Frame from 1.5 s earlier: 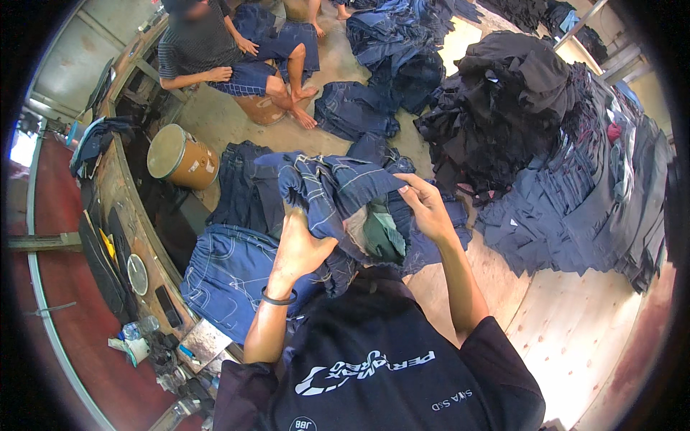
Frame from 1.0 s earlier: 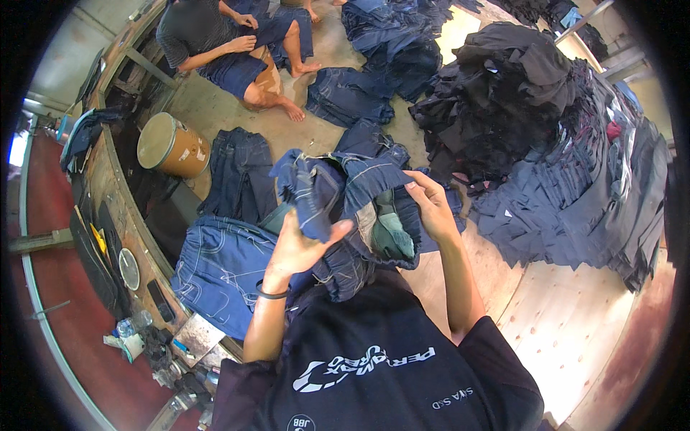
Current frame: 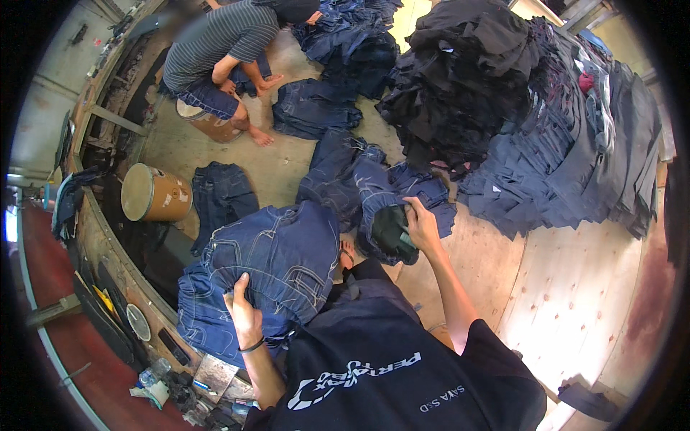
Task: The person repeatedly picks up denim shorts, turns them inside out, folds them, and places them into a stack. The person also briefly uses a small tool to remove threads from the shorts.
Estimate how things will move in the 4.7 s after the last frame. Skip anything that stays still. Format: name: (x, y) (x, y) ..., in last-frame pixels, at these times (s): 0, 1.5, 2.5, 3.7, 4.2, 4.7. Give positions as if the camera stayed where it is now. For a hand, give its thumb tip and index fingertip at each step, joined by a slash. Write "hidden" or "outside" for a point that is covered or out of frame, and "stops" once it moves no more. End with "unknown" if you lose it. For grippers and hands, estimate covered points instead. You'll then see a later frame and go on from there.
blue denim shorts: (382, 210) (326, 176) (326, 176) hidden hidden hidden
blue denim shorts: (275, 259) (265, 265) (305, 220) (349, 173) (322, 168) hidden
blue denim shorts: hidden hidden (269, 206) (268, 271) (277, 217) (330, 179)
left hand: (244, 277)/(236, 265) (262, 277)/(247, 260) (335, 256)/(293, 214) (245, 274)/(235, 264) (294, 245)/(271, 215) (283, 259)/(255, 230)
right hand: (409, 207)/(406, 198) (291, 260)/(288, 224) (330, 222)/(324, 203) (331, 177)/(334, 166) (328, 218)/(315, 194) (376, 151)/(374, 138)

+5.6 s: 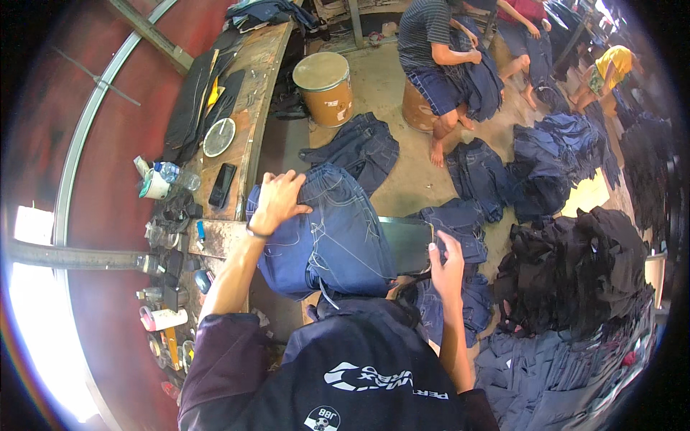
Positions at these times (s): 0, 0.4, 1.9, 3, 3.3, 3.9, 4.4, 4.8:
blue denim shorts: (329, 235) (330, 237) (497, 269) (491, 254) (485, 259) (495, 250) (510, 229) (510, 229)
blue denim shorts: hidden hidden hidden (511, 247) (476, 260) (440, 241) (499, 239) (521, 241)
left hand: (309, 212)/(299, 180) (310, 216)/(301, 184) (496, 273)/(488, 248) (469, 268)/(461, 230) (441, 247)/(440, 235) (399, 222)/(394, 202) (449, 225)/(450, 204) (460, 237)/(462, 206)
right hand: (433, 246)/(439, 234) (401, 268)/(406, 254) (498, 284)/(517, 268) (502, 286)/(497, 270) (510, 277)/(509, 271) (473, 227)/(483, 223) (476, 234)/(471, 226) (489, 240)/(485, 232)

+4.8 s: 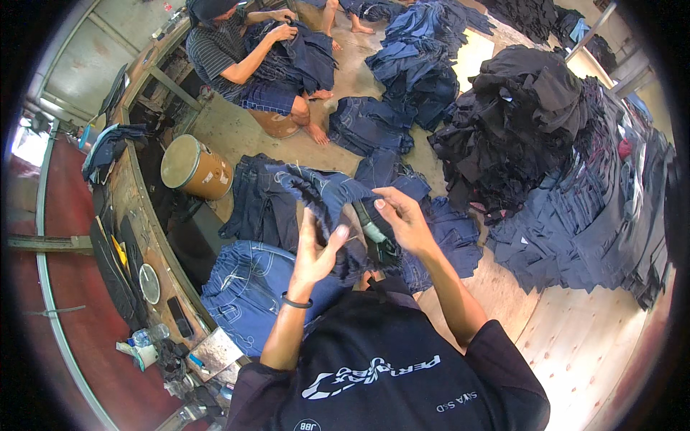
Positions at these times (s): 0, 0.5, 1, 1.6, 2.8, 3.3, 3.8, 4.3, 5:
blue denim shorts: (356, 215) (409, 195) (399, 183) (388, 200) stops
blue denim shorts: (318, 210) (324, 244) (322, 244) (349, 201) (432, 236) (441, 246) (447, 240) stops
blue denim shorts: (248, 293) (248, 293) (248, 293) (248, 293) (248, 293) (248, 293) (302, 277) (356, 237) (454, 198)
left hand: (342, 226)/(326, 197) (311, 238)/(306, 226) (317, 233)/(311, 219) (360, 236)/(348, 227) (247, 284)/(233, 277) (243, 287)/(229, 282) (259, 276)/(251, 273) (335, 294)/(307, 238) (394, 267)/(398, 216)
right hand: (375, 202)/(369, 195) (437, 165)/(435, 157) (360, 196)/(363, 186) (397, 196)/(389, 180) (465, 220)/(463, 212) (407, 277)/(410, 271) (342, 268)/(346, 261) (366, 254)/(360, 241) (504, 214)/(508, 178)

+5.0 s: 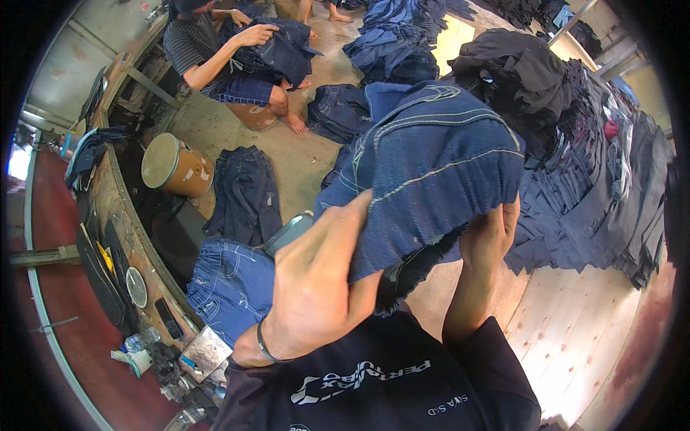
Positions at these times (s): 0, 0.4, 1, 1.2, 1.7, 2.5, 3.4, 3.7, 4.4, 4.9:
blue denim shorts: (431, 172) (410, 199) (456, 237) (440, 237) (406, 232) stops
blue denim shorts: (232, 289) (232, 289) (232, 289) (232, 289) (288, 282) (368, 199) (394, 197) (426, 198) (435, 175) (402, 157)
left hand: (370, 250)/(369, 192) (405, 254)/(400, 227) (222, 275)/(204, 264) (226, 282)/(206, 268) (225, 278)/(199, 266) (398, 295)/(395, 222) (378, 236)/(365, 203) (274, 231)/(258, 214) (217, 288)/(197, 286) (226, 288)/(205, 286)
right hand: (487, 190)/(490, 153) (435, 212)/(441, 200) (457, 235)/(458, 224) (403, 250)/(412, 239) (361, 254)/(364, 249) (391, 237)/(399, 203) (438, 196)/(439, 183) (473, 177)/(471, 171) (454, 150)/(455, 147) (403, 127)/(405, 120)

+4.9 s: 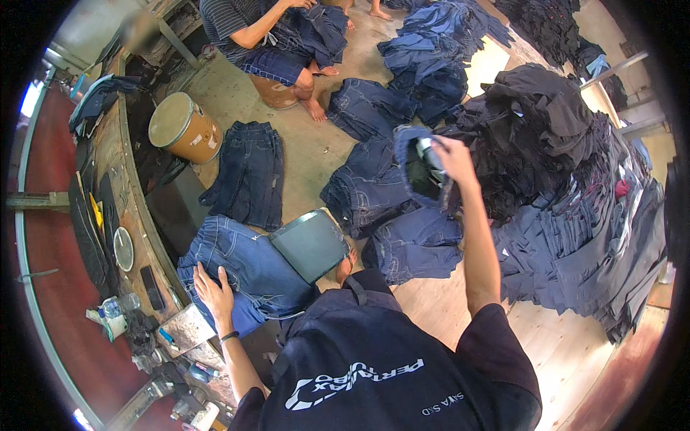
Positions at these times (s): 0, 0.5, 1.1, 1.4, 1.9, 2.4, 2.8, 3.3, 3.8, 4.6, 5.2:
blue denim shorts: (423, 170) (362, 186) stops
blue denim shorts: (248, 269) (248, 269) (248, 269) (248, 269) (234, 274) (283, 283) (415, 262) (476, 233) (455, 249) (422, 206) (384, 195)
left hand: (220, 269)/(198, 263) (222, 268)/(200, 263) (227, 266)/(205, 260) (226, 266)/(204, 260) (222, 267)/(199, 257) (334, 318)/(324, 306) (428, 287)/(416, 227) (418, 333)/(438, 279) (421, 309)/(428, 257) (255, 240)/(239, 224) (211, 278)/(199, 267)
right hand: (433, 143)/(435, 135) (350, 237)/(353, 233) (392, 307)/(395, 306) (381, 313)/(385, 312) (397, 255)/(401, 246) (333, 274)/(321, 266) (433, 245)/(432, 226) (556, 259)/(567, 231) (513, 247)/(506, 229) (450, 171)/(448, 164) (394, 175)/(396, 171)

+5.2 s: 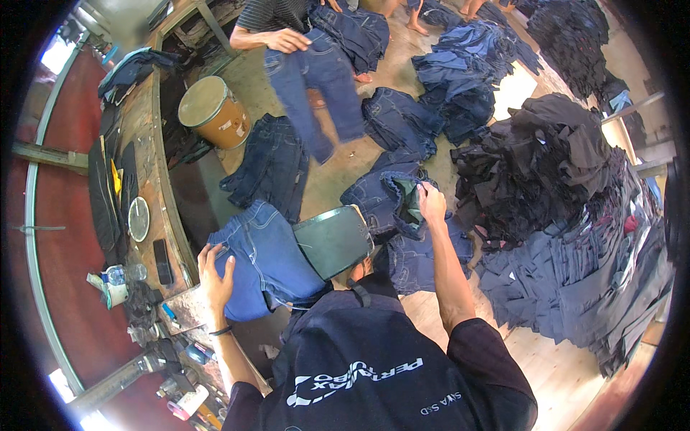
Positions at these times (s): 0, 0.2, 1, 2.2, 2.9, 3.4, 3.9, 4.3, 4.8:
blue denim shorts: (408, 203) (413, 209) (439, 259) (444, 262) (444, 262) (444, 262) (444, 262) (444, 262) hidden
blue denim shorts: (262, 261) (262, 261) (262, 261) (350, 233) (451, 217) (459, 247) (477, 251) (460, 266) (446, 261)
left hand: (230, 259)/(219, 246) (226, 258)/(216, 245) (237, 243)/(226, 229) (382, 295)/(387, 257) (428, 276)/(429, 220) (415, 289)/(437, 266) (346, 233)/(338, 217) (292, 234)/(281, 223) (290, 230)/(277, 222)
right hand: (420, 184)/(422, 182) (447, 199)/(447, 200) (402, 277)/(411, 272) (390, 241)/(382, 224) (469, 239)/(466, 230) (490, 250)/(485, 236) (518, 253)/(517, 245) (465, 268)/(467, 261) (390, 271)/(391, 268)

